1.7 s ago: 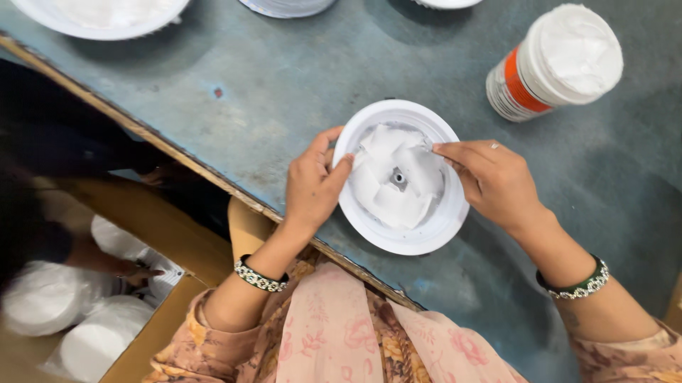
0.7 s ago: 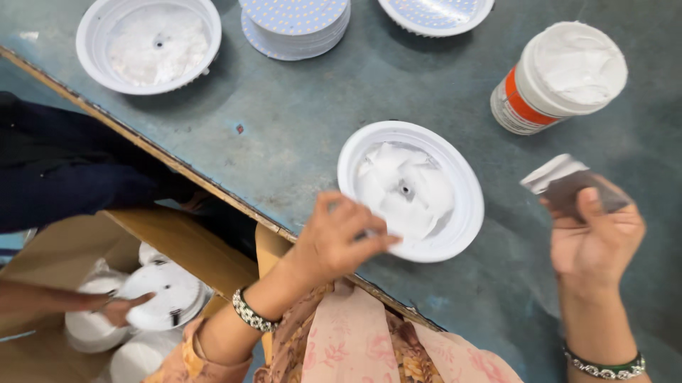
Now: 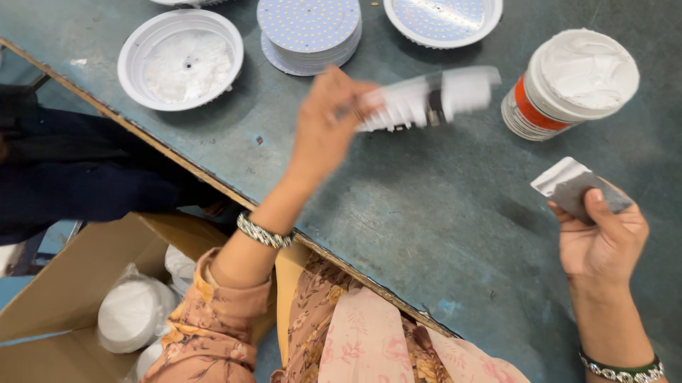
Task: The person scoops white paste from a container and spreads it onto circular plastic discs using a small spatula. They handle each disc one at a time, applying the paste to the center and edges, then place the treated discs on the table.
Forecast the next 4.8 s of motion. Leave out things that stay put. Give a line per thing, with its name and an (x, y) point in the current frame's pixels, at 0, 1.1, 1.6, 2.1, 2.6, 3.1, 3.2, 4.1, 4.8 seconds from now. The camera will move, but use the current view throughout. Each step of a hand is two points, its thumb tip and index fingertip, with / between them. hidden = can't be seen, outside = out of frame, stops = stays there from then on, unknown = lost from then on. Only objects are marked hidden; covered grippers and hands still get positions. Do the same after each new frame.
small flat metal spatula: (576, 188) (546, 214) (614, 61) (587, 69) (644, 62) (663, 73) (663, 80) (669, 51) (551, 123)
white round lamp housing: (424, 100) (405, 204) stops
round LED board with metal back: (309, 17) (310, 32) (263, 137) (259, 177) (316, 179) (466, 172) (484, 174) (524, 128) (481, 169)
left hand: (378, 107)/(377, 93) (328, 80)/(329, 33) (218, 157)/(234, 132) (218, 196)/(237, 174) (263, 192)/(294, 171) (423, 163)/(442, 148) (444, 163)/(460, 147) (476, 103)/(493, 89) (436, 167)/(461, 131)
right hand: (596, 197)/(594, 195) (568, 215)/(558, 202) (624, 62)/(612, 51) (610, 79)/(587, 70) (645, 67)/(635, 51) (676, 86)/(664, 70) (668, 87)/(660, 72) (677, 56)/(670, 43) (564, 128)/(565, 104)

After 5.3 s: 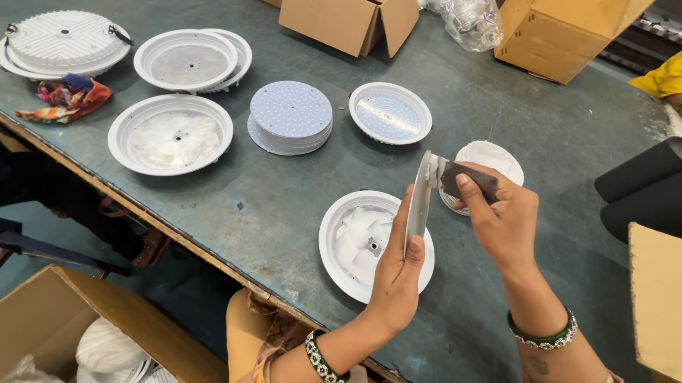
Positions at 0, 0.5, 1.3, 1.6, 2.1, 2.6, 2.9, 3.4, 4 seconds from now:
small flat metal spatula: (465, 180) (425, 186) (374, 199) (368, 214) (376, 235) (376, 253) (387, 262) (414, 258) (421, 268)
round LED board with metal back: (420, 206) (402, 214) (384, 214) (378, 215) (377, 216) (371, 214) (374, 217) (385, 237) (337, 243)
left hand: (415, 236)/(409, 190) (393, 229)/(390, 184) (354, 216)/(369, 177) (333, 206)/(375, 180) (325, 202)/(374, 180) (338, 202)/(365, 178) (327, 203)/(369, 184) (315, 211)/(367, 203) (273, 231)/(320, 220)
right hand: (460, 176)/(457, 163) (427, 192)/(424, 176) (393, 216)/(382, 198) (388, 237)/(377, 221) (394, 257)/(385, 239) (396, 273)/(388, 259) (419, 276)/(399, 276) (444, 264)/(429, 271) (461, 265)/(435, 267)

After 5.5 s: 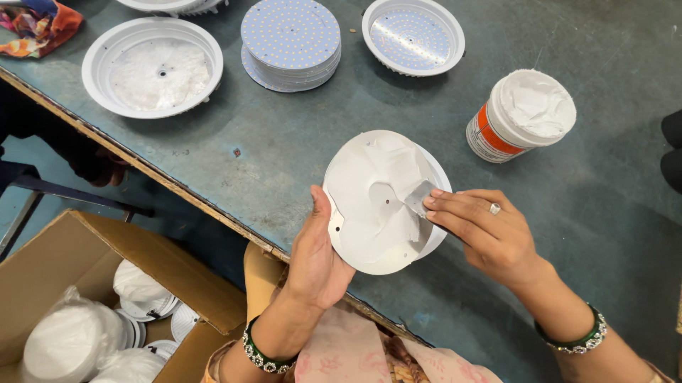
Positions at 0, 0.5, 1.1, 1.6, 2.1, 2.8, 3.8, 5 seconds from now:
small flat metal spatula: (424, 199) (416, 218) (402, 164) (402, 222) (457, 172) (404, 182) (376, 233) (417, 221)
round LED board with metal back: (384, 202) (373, 196) (388, 201) (380, 191) (379, 208) (362, 202) (356, 205) (388, 156)
left hand: (312, 189)/(363, 173) (310, 189)/(358, 168) (329, 191)/(370, 166) (325, 187)/(366, 162) (328, 201)/(358, 160) (324, 206)/(344, 158) (301, 200)/(352, 177) (331, 136)/(377, 120)
right hand: (457, 216)/(434, 208) (432, 237)/(422, 224) (432, 176)/(413, 165) (431, 247)/(412, 230) (449, 171)/(443, 159) (394, 181)/(389, 163) (415, 248)/(385, 232) (442, 242)/(427, 226)

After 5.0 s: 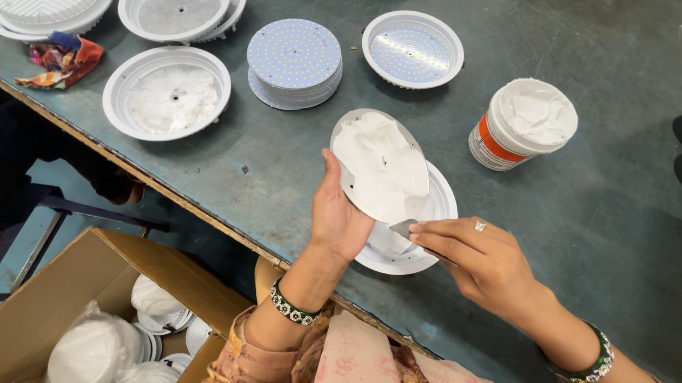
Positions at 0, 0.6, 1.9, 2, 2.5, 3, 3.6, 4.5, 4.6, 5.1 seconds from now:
small flat metal spatula: (408, 229) (492, 204) (493, 197) (485, 207) (473, 209) (457, 242) (554, 213) (528, 246) (518, 248) (494, 250)
white round lamp housing: (400, 216) (400, 216) (400, 216) (400, 216) (400, 216) (400, 216) (400, 216) (399, 210) (402, 202) (418, 36)
round LED board with metal back: (380, 166) (413, 186) (404, 190) (405, 189) (412, 193) (401, 188) (407, 196) (400, 204) (402, 196) (417, 40)
left hand: (324, 150)/(369, 132) (364, 166)/(399, 143) (352, 171)/(388, 139) (353, 177)/(390, 139) (363, 194)/(405, 147) (348, 178)/(388, 142) (425, 238)/(449, 201) (390, 264)/(419, 244) (387, 257)/(411, 242) (410, 81)/(426, 63)
right hand: (435, 249)/(417, 234) (494, 204)/(488, 191) (496, 193)/(481, 181) (488, 200)/(475, 190) (476, 208)/(466, 197) (461, 245)/(451, 234) (569, 212)/(556, 205) (544, 247)/(541, 242) (538, 247)/(533, 238) (513, 245)/(501, 236)

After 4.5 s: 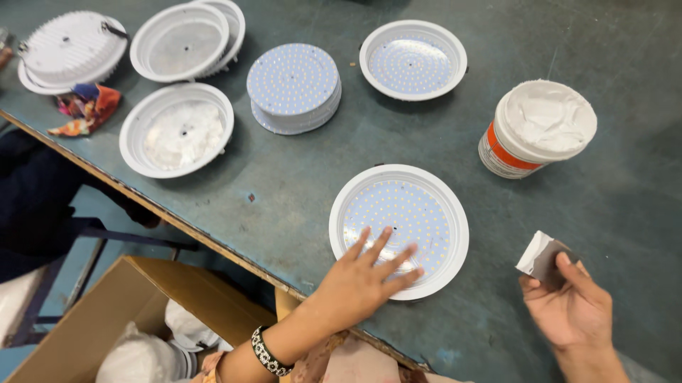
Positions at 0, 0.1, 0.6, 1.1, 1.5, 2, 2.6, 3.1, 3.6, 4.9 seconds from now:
small flat metal spatula: (548, 260) (537, 261) (514, 261) (521, 256) (518, 248) (513, 265) (402, 207) (397, 209) (424, 215) (428, 275)
white round lamp housing: (399, 231) (400, 223) (413, 47) (413, 63) stops
round LED board with metal back: (396, 228) (397, 220) (411, 52) (411, 61) (411, 61) (411, 61) (411, 61) (411, 61) (411, 61) hidden
white round lamp housing: (177, 130) (177, 130) (177, 130) (177, 130) (208, 154) (427, 238) (434, 237) stops
left hand: (393, 286)/(421, 265) (389, 279)/(412, 264) (409, 93)/(424, 73) (399, 116)/(393, 74) (223, 201)/(230, 186) (434, 314)/(440, 288) (387, 196)/(388, 181) (387, 197)/(388, 187) (386, 197)/(387, 186) (386, 195)/(386, 181)
right hand: (565, 260)/(562, 255) (559, 259)/(553, 251) (534, 255)/(521, 245) (516, 232)/(509, 228) (538, 250)/(529, 240) (525, 263)/(510, 254) (431, 218)/(400, 212) (428, 215)/(402, 210) (460, 220)/(428, 218) (448, 289)/(436, 273)

